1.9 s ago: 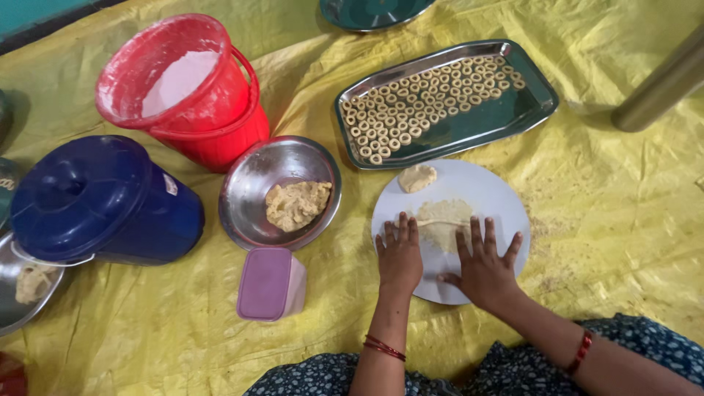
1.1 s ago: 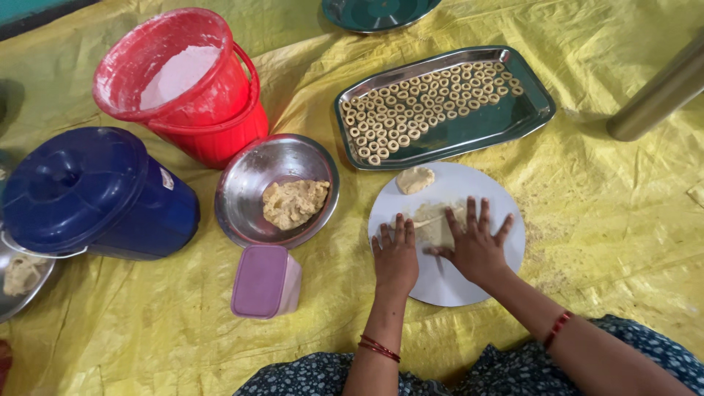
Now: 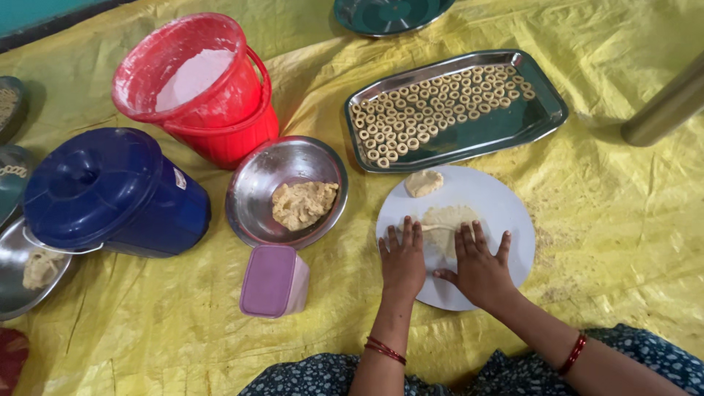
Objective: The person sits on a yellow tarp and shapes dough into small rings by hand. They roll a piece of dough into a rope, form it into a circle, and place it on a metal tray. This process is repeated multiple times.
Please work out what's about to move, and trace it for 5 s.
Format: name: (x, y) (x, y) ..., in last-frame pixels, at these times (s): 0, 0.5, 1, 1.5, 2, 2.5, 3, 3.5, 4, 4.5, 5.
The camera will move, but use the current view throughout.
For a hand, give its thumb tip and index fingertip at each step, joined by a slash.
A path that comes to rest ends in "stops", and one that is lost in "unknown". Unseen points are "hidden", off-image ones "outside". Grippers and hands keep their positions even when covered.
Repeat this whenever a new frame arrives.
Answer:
small dough strip / ring: hidden hidden hidden hidden (476, 225) (472, 223) hidden hidden hidden (439, 241) (448, 238)
left hand: (422, 260)/(414, 225) (412, 255)/(414, 224) (412, 249)/(413, 227) (405, 238)/(407, 224) (420, 239)/(423, 228) (424, 241)/(428, 230) (415, 237)/(420, 225) (414, 235)/(418, 223) stops
right hand: (441, 273)/(462, 232) (443, 284)/(467, 241) (446, 288)/(469, 245) (440, 247)/(459, 204) (497, 218)/(481, 202) (469, 227)/(470, 224) (432, 272)/(453, 229) (429, 277)/(443, 230) (433, 264)/(451, 222) (447, 256)/(448, 241) (452, 281)/(463, 237)

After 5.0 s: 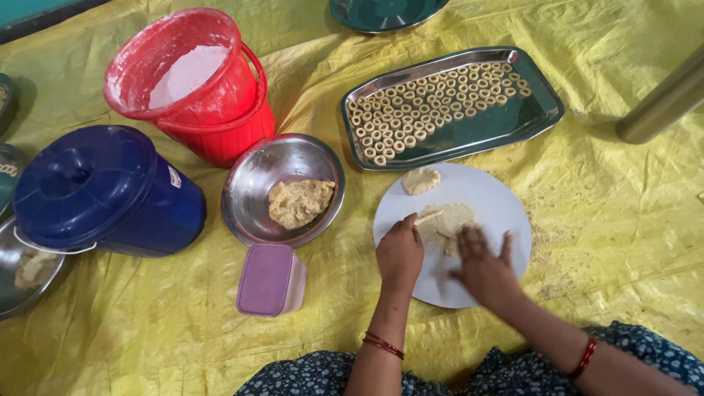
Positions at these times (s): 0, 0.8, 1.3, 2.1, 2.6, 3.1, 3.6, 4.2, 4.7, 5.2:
right hand: (449, 277)/(461, 233) (421, 281)/(445, 232) (428, 263)/(445, 224) (434, 249)/(455, 210) (427, 255)/(444, 213) (425, 262)/(438, 220) (429, 276)/(450, 232) (439, 274)/(452, 230) (434, 246)/(452, 202) (435, 245)/(458, 202)

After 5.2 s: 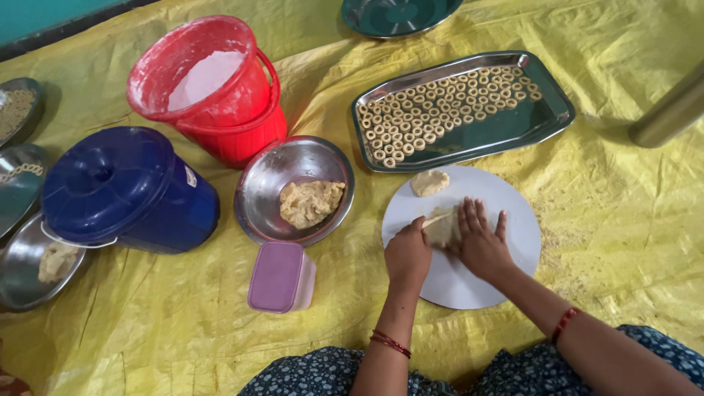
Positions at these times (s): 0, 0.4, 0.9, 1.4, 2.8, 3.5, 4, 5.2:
left hand: (422, 231)/(423, 222) (422, 230)/(422, 222) (422, 232)/(423, 223) (451, 245)/(452, 244) (440, 230)/(441, 225) (443, 235)/(438, 220) (443, 238)/(439, 218) (438, 226)/(434, 210)
right hand: (440, 243)/(462, 201) (436, 244)/(458, 202) (488, 220)/(486, 213) (473, 240)/(471, 235) (462, 233)/(457, 221) (458, 238)/(453, 231) (460, 231)/(456, 216) (459, 232)/(452, 216)

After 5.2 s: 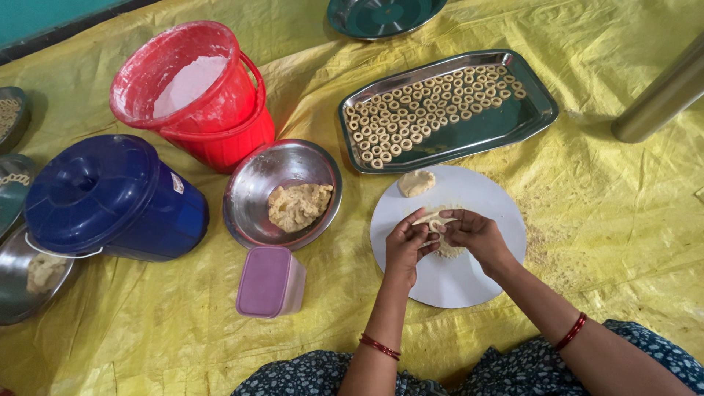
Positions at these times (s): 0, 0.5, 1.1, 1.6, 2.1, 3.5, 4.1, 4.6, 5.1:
thick dough rope: (427, 218) (427, 218) (427, 218) (427, 218) (427, 218) (446, 227) (452, 224) (425, 237) (423, 240)
small dough strip / ring: (437, 227) (400, 200) (398, 143) (399, 152) stops
left hand: (428, 227)/(424, 211) (407, 203)/(398, 189) (392, 147)/(396, 135) (396, 153)/(396, 145) (384, 169)/(386, 152) (457, 244)/(430, 209) (461, 237)/(435, 203) (479, 271)/(453, 231) (483, 268)/(453, 232)
right hand: (449, 233)/(442, 217) (460, 209)/(455, 210) (451, 212)/(446, 214) (449, 210)/(444, 212) (452, 206)/(442, 212) (519, 177)/(487, 183) stops

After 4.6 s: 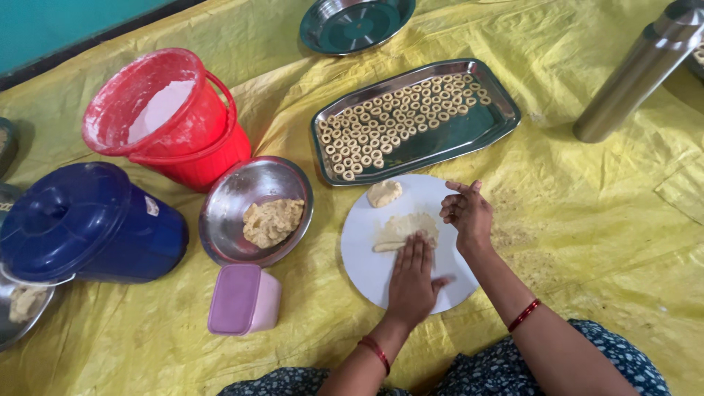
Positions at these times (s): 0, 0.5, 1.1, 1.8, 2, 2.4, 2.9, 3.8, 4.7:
thick dough rope: (391, 245) (390, 248) (407, 232) (401, 236) (398, 235) (399, 233) (392, 235) (375, 236) (374, 234)
left hand: (450, 275)/(424, 237) (454, 272)/(425, 238) (418, 239)/(396, 211) (380, 254)/(381, 223) (387, 252)/(389, 226) (378, 249)/(382, 233) (374, 248)/(377, 234) (363, 245)/(364, 232) (370, 241)/(368, 223)
right hand: (478, 179)/(449, 187) (481, 179)/(449, 186) (428, 223)/(425, 211) (428, 265)/(415, 239) (428, 253)/(414, 225) (434, 262)/(423, 233) (434, 253)/(419, 225) (424, 251)/(410, 222) (402, 275)/(423, 231)

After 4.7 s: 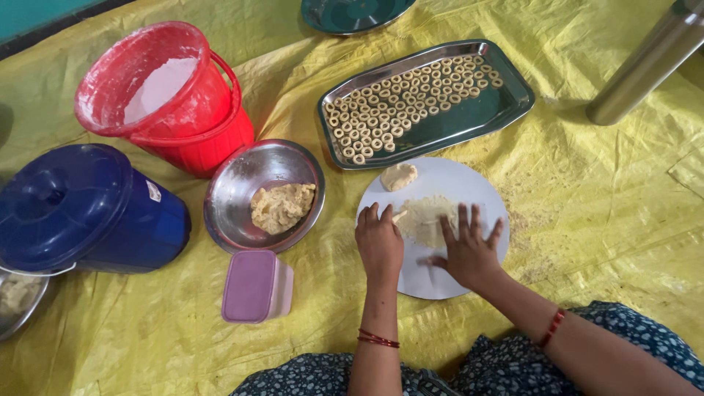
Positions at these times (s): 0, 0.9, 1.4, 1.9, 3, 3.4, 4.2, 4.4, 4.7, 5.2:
right hand: (423, 259)/(444, 213) (416, 263)/(429, 218) (412, 254)/(430, 210) (410, 252)/(424, 209) (413, 245)/(429, 201) (432, 253)/(447, 210) (432, 247)/(451, 202) (431, 271)/(440, 225) (417, 249)/(431, 204) (414, 254)/(435, 207)

